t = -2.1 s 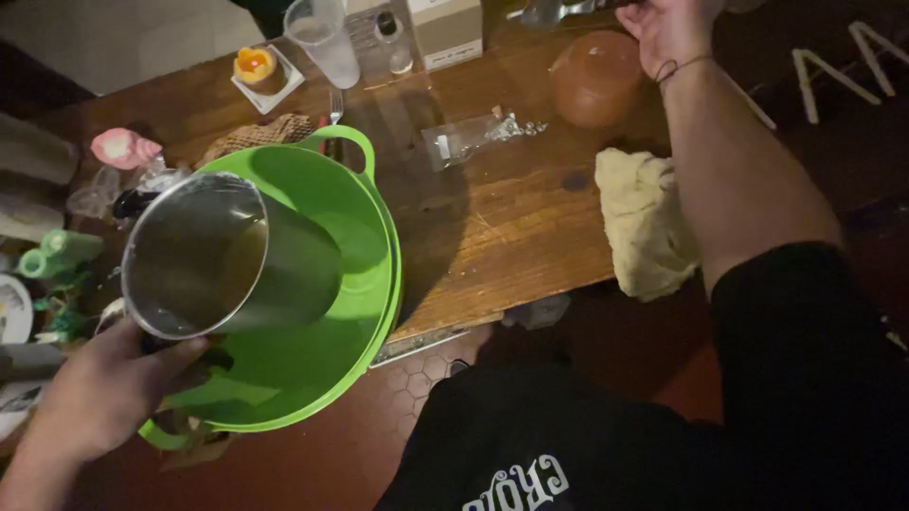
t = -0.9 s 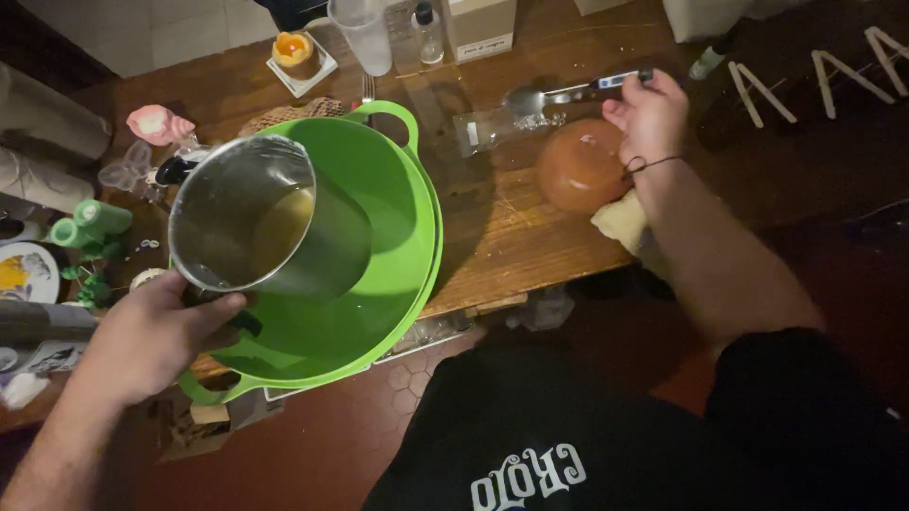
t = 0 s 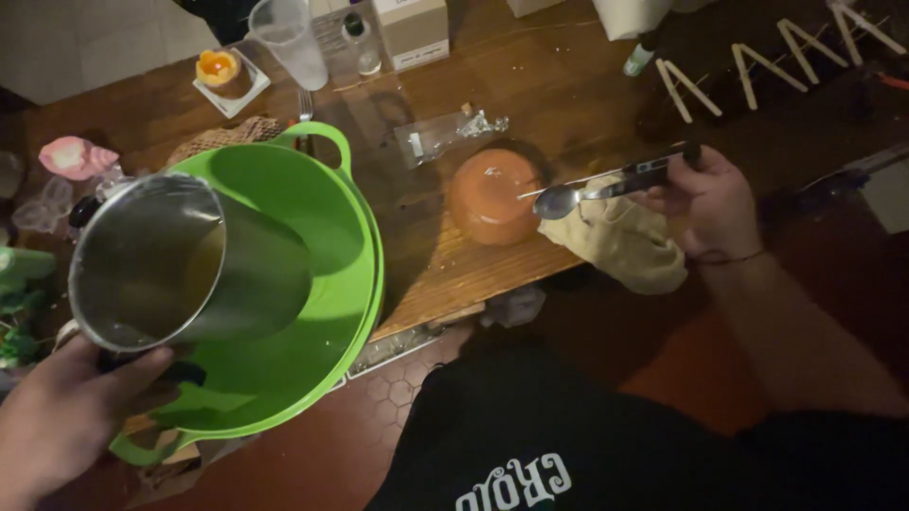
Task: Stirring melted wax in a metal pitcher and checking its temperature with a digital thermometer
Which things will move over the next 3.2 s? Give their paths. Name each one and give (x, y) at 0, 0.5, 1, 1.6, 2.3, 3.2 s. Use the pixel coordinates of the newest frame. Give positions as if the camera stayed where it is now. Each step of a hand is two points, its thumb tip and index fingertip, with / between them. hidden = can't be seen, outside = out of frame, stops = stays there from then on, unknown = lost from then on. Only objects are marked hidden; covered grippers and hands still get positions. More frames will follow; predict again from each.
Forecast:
metal pitcher: (178, 264) (182, 263) (188, 260) (193, 255) (187, 250) (192, 237)
metal spoon with dark handle: (594, 193) (572, 208) (575, 200) (588, 137) (588, 142) hidden
digital probe thermometer: (646, 168) (618, 169) (620, 155) (630, 136) (634, 145) (634, 145)
yellow cloth: (621, 241) (621, 241) (621, 241) (621, 241) (610, 229) (509, 230)
left hand: (168, 352)/(169, 347) (168, 350)/(174, 337) (179, 347)/(183, 338) (180, 343)/(180, 331) (172, 339)/(179, 323) (184, 328)/(177, 327)
right hand: (668, 157)/(678, 165) (633, 168)/(639, 165) (634, 153)/(636, 151) (650, 134)/(652, 137) (633, 206)/(647, 214) (462, 223)/(473, 167)

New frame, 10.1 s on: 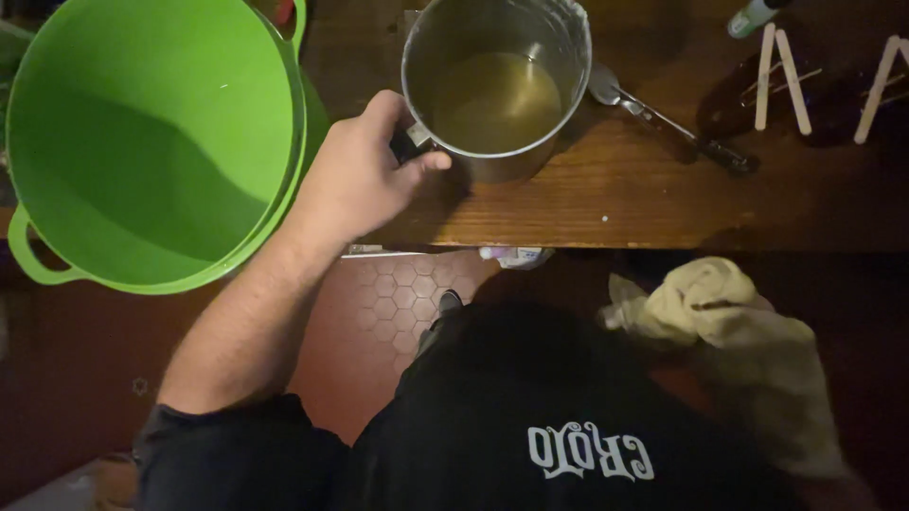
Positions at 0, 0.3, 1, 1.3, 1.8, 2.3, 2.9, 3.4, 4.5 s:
metal pitcher: (496, 82) (498, 85) (582, 119) (737, 130) (744, 145) (591, 149) (543, 141) stops
yellow cloth: (731, 341) (683, 370) (536, 299) (517, 272) (449, 191) (493, 311) (496, 306) (396, 297) (370, 223)
left hand: (447, 159)/(414, 126) (444, 171)/(414, 132) (470, 148)/(486, 154) (588, 177)/(594, 182) (608, 199)/(605, 204) (501, 185)/(505, 186) (455, 176)/(448, 150) (422, 320)/(415, 285) (381, 237)/(390, 193)
right hand: (672, 286)/(709, 308) (696, 310)/(687, 320) (557, 284)/(566, 267) (523, 197)/(535, 173) (459, 165)/(466, 151) (505, 313)/(508, 314) (506, 320)/(498, 314) (412, 301)/(391, 310) (671, 180)/(692, 151)

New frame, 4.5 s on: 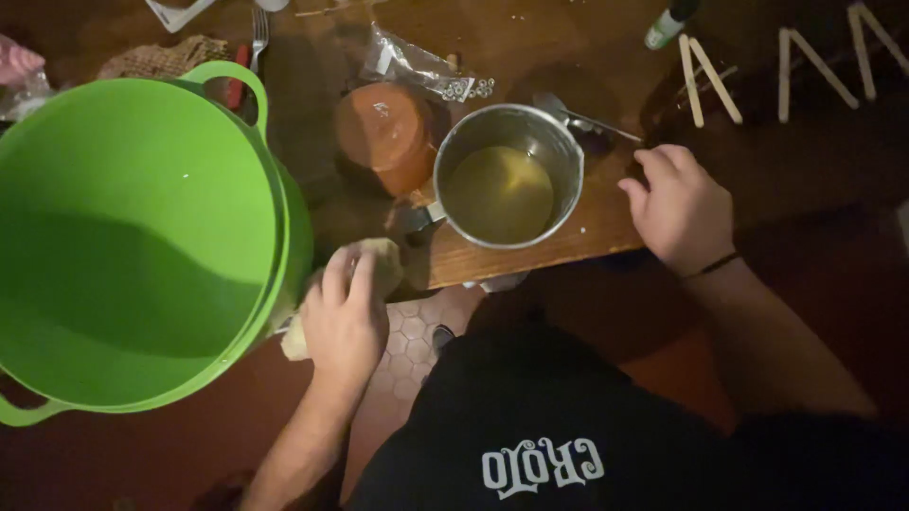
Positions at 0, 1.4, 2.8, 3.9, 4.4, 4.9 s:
metal spoon with dark handle: (575, 122) (587, 148) (493, 206) (515, 211) (496, 155) (508, 171)
yellow cloth: (355, 284) (328, 256) (294, 308) stops
left hand: (370, 295)/(371, 252) (433, 250)/(413, 217) (428, 252)/(410, 227) stops
right hand: (629, 186)/(641, 158) (648, 145)/(628, 114) (543, 187)/(490, 218) (523, 206)/(510, 195) (532, 164)/(518, 169) (519, 214)/(491, 221)

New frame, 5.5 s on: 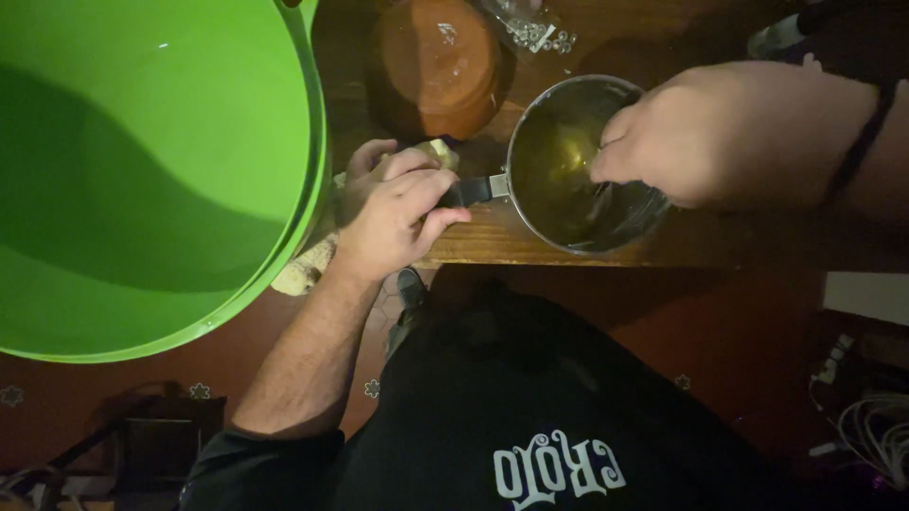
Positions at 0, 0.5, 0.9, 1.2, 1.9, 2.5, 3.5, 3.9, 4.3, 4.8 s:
metal spoon with dark handle: (598, 173) (576, 147) (578, 143) (579, 140) (574, 135) (602, 187) (605, 191) (599, 154) (583, 151) (564, 148)
right hand: (676, 176)/(620, 190) (619, 163)/(621, 169) (630, 197)/(589, 198) (632, 167)/(625, 168) (627, 169)/(623, 173) (666, 196)/(661, 200) (638, 182)/(637, 194) (640, 163)/(657, 173) (583, 170)/(566, 170) (614, 157)/(575, 155)

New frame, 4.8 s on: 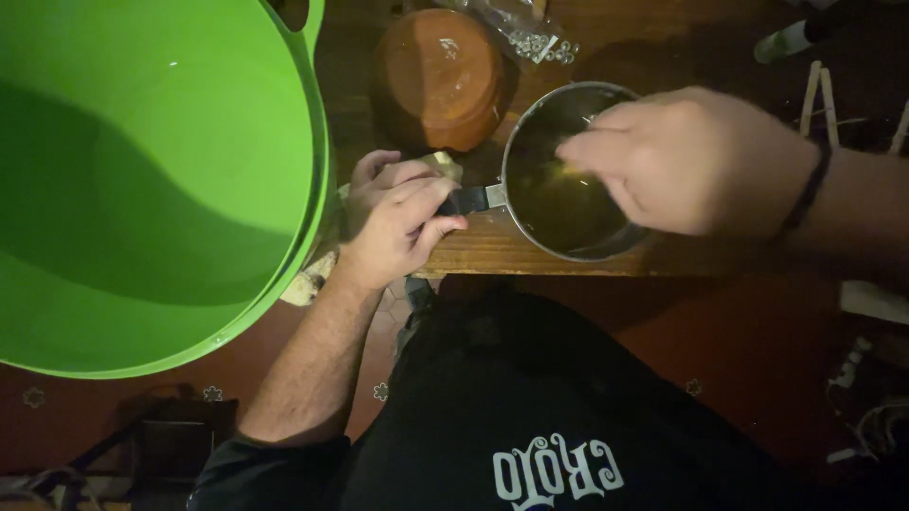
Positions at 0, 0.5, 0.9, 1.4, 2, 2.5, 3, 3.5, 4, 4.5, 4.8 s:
metal spoon with dark handle: (564, 159) (573, 148) (597, 183) (598, 199) (603, 155) (607, 159) (607, 157) (607, 157) (608, 157) (613, 145) (566, 217)
right hand: (613, 169)/(574, 166) (627, 177)/(614, 170) (637, 196)/(650, 198) (633, 207)/(641, 210) (642, 164)/(659, 178) (652, 166)/(665, 182) (650, 171)/(664, 179) (650, 176)/(659, 174) (650, 171)/(654, 172) (651, 163)/(665, 171) (615, 212)/(575, 208)

